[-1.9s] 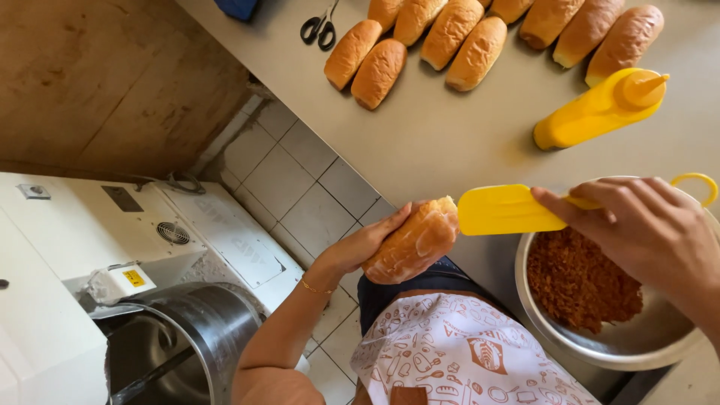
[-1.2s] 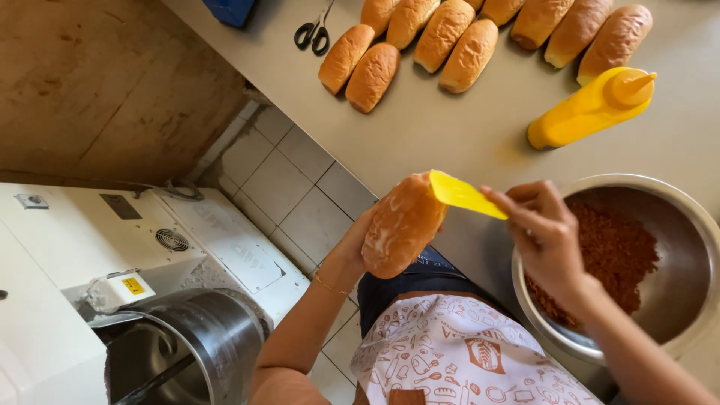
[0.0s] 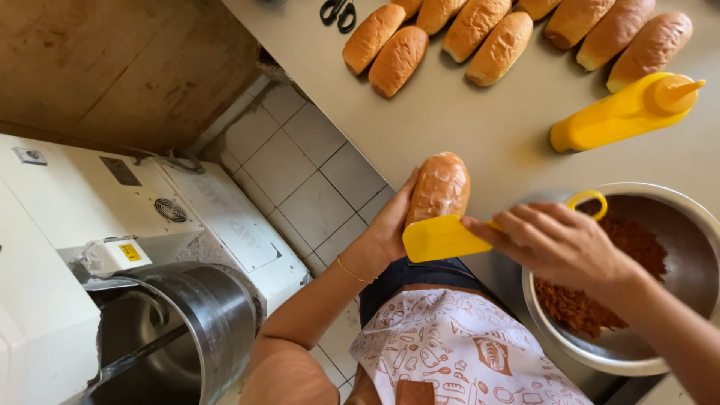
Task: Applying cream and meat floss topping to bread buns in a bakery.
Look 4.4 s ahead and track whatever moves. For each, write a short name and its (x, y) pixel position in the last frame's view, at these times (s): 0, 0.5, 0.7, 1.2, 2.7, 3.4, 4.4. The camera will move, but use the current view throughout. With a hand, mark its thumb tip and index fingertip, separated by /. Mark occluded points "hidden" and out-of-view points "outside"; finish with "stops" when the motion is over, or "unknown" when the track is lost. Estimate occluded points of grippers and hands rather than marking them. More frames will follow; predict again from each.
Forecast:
bread bun with topping: (439, 198) (438, 202) (428, 208) (432, 223) (388, 206) (503, 230) (469, 233)
yellow plastic spatula: (481, 232) (490, 216) (543, 186) (567, 177) (462, 188) (502, 187) (502, 187)
steel bowl of meat floss: (628, 279) (628, 279) (628, 279) (628, 279) (628, 279) (628, 279) (569, 257)
left hand: (420, 168)/(451, 178) (425, 169)/(453, 197) (424, 174)/(451, 187) (428, 192)/(454, 203) (376, 182)/(408, 170) (482, 194)/(514, 205) (443, 202)/(479, 204)
right hand: (503, 227)/(479, 214) (536, 207)/(485, 196) (554, 196)/(528, 176) (575, 182)/(556, 170) (451, 206)/(450, 193) (591, 252)/(624, 239) (520, 257)/(525, 236)

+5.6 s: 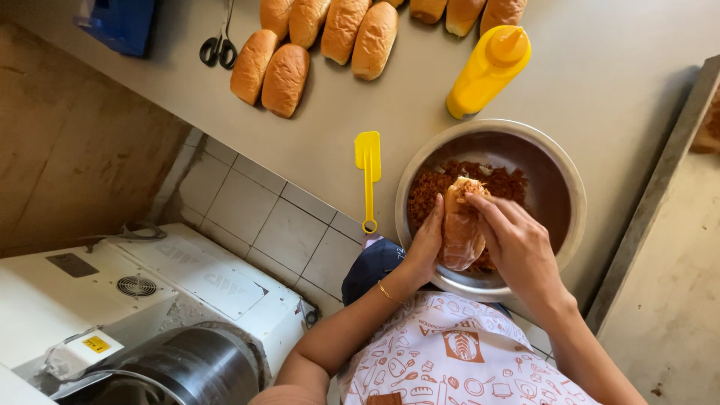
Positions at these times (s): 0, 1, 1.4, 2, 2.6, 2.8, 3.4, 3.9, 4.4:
left hand: (443, 198)/(456, 194) (446, 205)/(462, 198) (446, 208)/(460, 198) (448, 207)/(466, 202) (434, 189)/(461, 201) (431, 184)/(456, 195) (442, 188)/(459, 193) stops
right hand: (482, 215)/(467, 199) (493, 201)/(480, 197) (477, 211)/(472, 207) (468, 200)/(474, 170) (486, 229)/(493, 196) (470, 258)/(475, 217) (484, 208)/(468, 195) (474, 222)/(473, 215) (487, 201)/(474, 196)

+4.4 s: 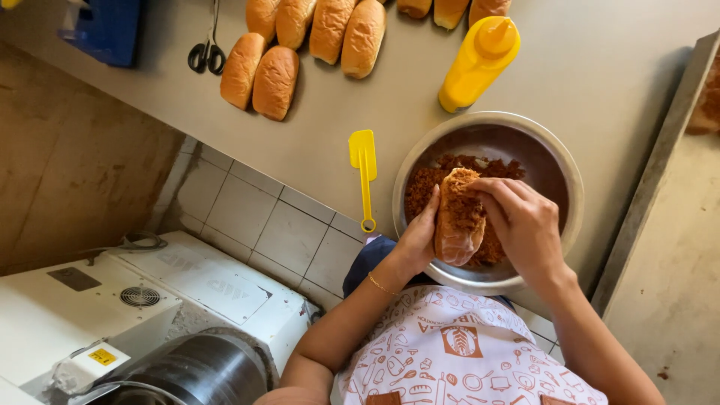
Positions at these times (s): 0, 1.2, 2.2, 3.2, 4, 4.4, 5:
right hand: (483, 196)/(470, 191) (473, 218)/(453, 206) (449, 214)/(478, 164) (471, 187)/(500, 142) (466, 183)/(485, 132) (476, 172)/(484, 135) (450, 210)/(479, 154)

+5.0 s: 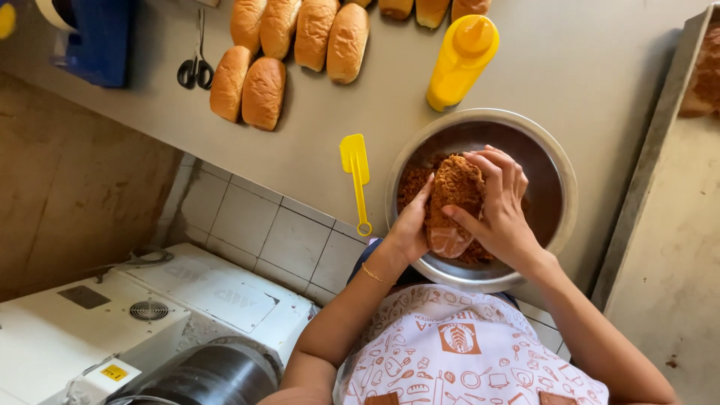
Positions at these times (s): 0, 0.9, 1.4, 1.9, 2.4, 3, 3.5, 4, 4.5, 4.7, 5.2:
bread bun with topping: (454, 206) (447, 200) (453, 196) (453, 194) (455, 195) (457, 192) (459, 197) (453, 191) (451, 192) (449, 195) (456, 196)
left hand: (433, 173)/(462, 183) (420, 171)/(449, 178) (427, 172)/(453, 178) (422, 170)/(451, 176) (428, 169)/(451, 176) (426, 171)/(452, 174) (430, 172)/(455, 176) (419, 165)/(451, 169) (419, 166)/(448, 169) (419, 165)/(450, 170) (424, 167)/(455, 172)
right hand: (442, 209)/(467, 152) (482, 229)/(477, 212) (475, 227)/(455, 204) (469, 229)/(460, 215) (465, 214)/(457, 205) (455, 227)/(453, 220) (463, 209)/(454, 203) (462, 230)/(456, 224) (466, 219)/(463, 215) (468, 218)/(470, 212) (452, 207)/(492, 179)

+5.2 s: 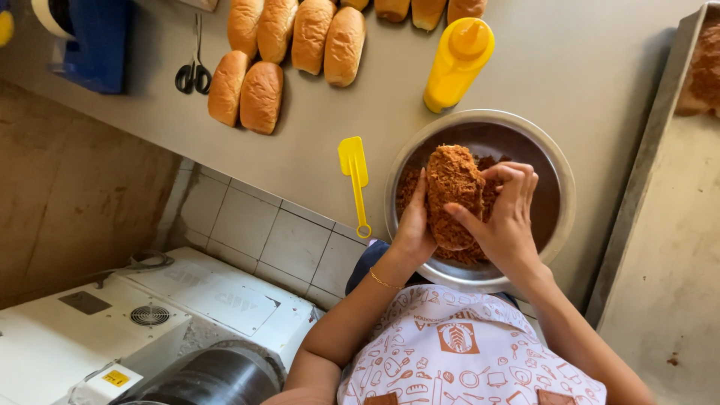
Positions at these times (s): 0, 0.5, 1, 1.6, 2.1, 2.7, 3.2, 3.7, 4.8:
bread bun with topping: (454, 197) (456, 202) (450, 195) (451, 191) (456, 197) (450, 192) (457, 205) (459, 205) (467, 219)
left hand: (422, 168)/(453, 173) (427, 172)/(457, 177) (419, 163)/(454, 173) (424, 161)/(453, 167) (422, 162)/(458, 171) (419, 160)/(453, 173) (429, 167)/(459, 177) (437, 172)/(462, 178) (448, 187)/(459, 177)
right hand: (450, 207)/(489, 178) (481, 177)/(501, 156) (468, 203)/(496, 170) (443, 229)/(479, 184) (457, 213)/(495, 174) (455, 224)/(493, 180) (460, 210)/(501, 168) (473, 183)/(507, 146) (466, 167)/(474, 127)

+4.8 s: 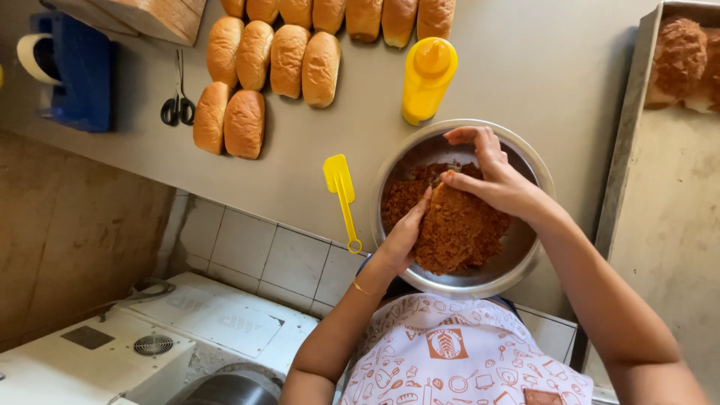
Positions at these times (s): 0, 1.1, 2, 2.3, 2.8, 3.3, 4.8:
bread bun with topping: (452, 225) (448, 226) (449, 194) (452, 185) (473, 185) (455, 183) (442, 190)
left hand: (430, 196)/(441, 184) (429, 172)/(464, 183) (409, 161)/(445, 163) (415, 168)/(438, 163) (429, 176)/(439, 149) (413, 174)/(450, 165) (394, 180)/(423, 167)
right hand: (443, 177)/(448, 136) (434, 207)/(434, 149) (484, 195)/(487, 174) (453, 241)/(509, 192) (468, 234)/(543, 192) (449, 245)/(456, 211) (456, 243)/(474, 190)

